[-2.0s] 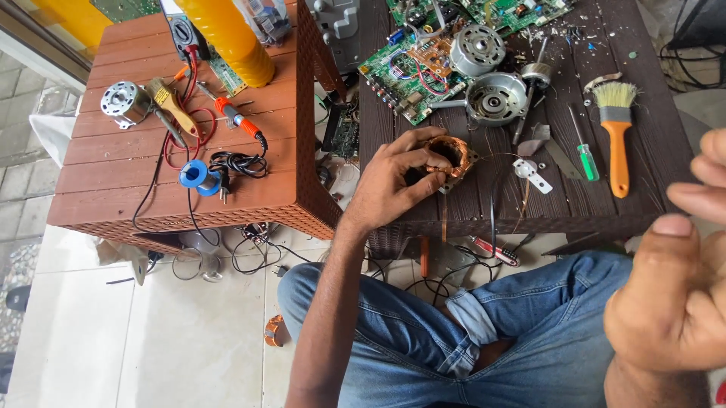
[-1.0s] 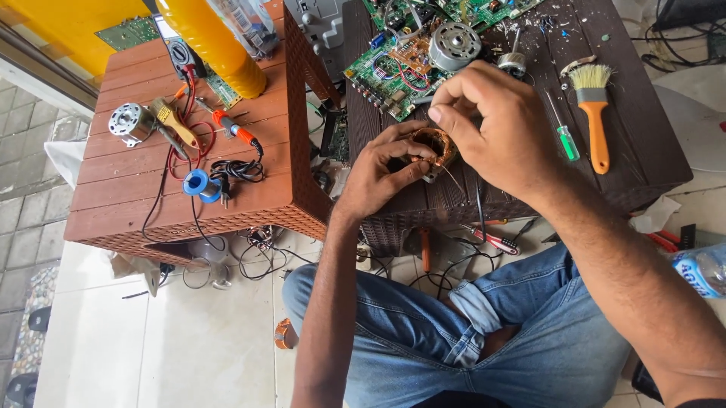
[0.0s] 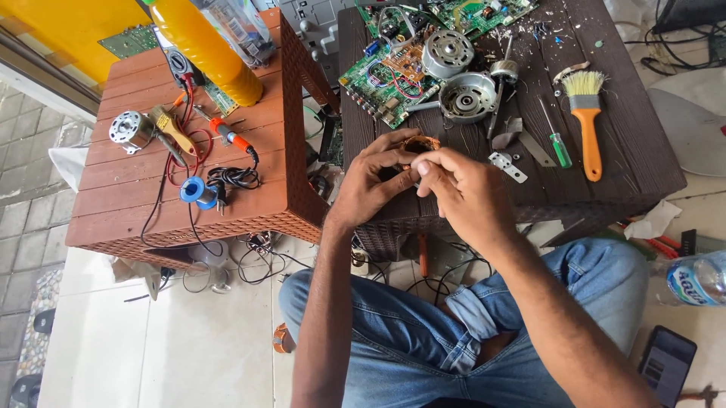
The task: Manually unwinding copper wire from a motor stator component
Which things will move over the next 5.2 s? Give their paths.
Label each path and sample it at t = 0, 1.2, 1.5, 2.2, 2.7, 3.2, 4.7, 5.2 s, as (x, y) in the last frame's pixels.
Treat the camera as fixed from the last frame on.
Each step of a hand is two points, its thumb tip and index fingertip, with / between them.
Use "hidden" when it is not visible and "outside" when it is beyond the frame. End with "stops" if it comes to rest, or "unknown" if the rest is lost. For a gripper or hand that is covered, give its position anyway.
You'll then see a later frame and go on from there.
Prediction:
strand of copper wire: hidden hidden (454, 192) (423, 177) (457, 185) (462, 190) hidden hidden
left hand: (421, 173)/(427, 159) (406, 176)/(412, 165) (408, 175)/(414, 164) (406, 176)/(410, 168) (407, 175)/(412, 171) (397, 172)/(408, 147) (421, 175)/(425, 162) (420, 172)/(425, 162)

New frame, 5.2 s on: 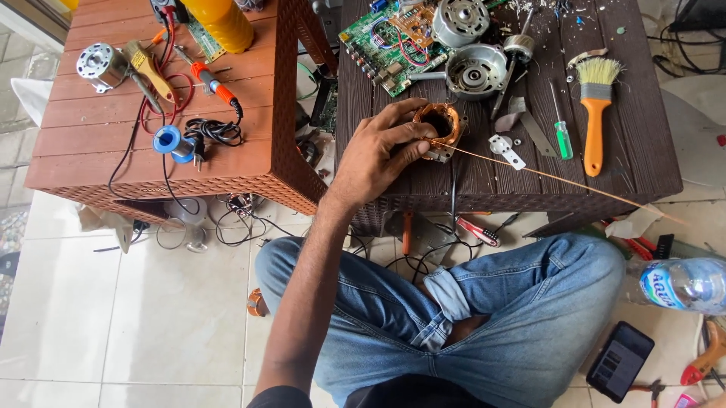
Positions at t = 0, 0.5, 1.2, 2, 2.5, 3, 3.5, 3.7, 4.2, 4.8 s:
strand of copper wire: hidden (516, 229) (446, 202) (447, 192) (456, 196) (413, 210) (429, 176) (442, 182) (432, 165) (433, 191)
left hand: (429, 146)/(435, 136) (424, 153)/(433, 137) (411, 146)/(427, 134) (416, 153)/(428, 138) (415, 157)/(428, 138) (430, 167)/(437, 144) (427, 161)/(426, 157) (426, 157)/(427, 151) (421, 158)/(425, 143) (420, 156)/(423, 129)

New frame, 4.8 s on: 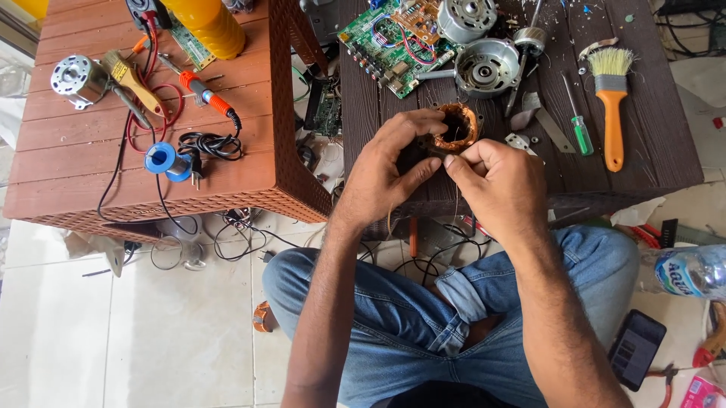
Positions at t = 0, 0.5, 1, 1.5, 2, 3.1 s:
motor stator with copper windings: (454, 129) (464, 122) (470, 123) (466, 128) (460, 128) (455, 130)
strand of copper wire: (455, 195) (467, 151) (468, 152) (468, 169) (468, 189) (464, 195)
left hand: (444, 160)/(446, 131) (462, 142)/(458, 131) (467, 136)/(469, 127) (465, 138)/(469, 136) (460, 142)/(461, 138) (455, 144)/(457, 130)
right hand: (457, 165)/(459, 175) (465, 157)/(467, 164) (470, 160)/(474, 166) (467, 183)/(474, 166) (474, 253)/(456, 244) (487, 246)/(478, 248)

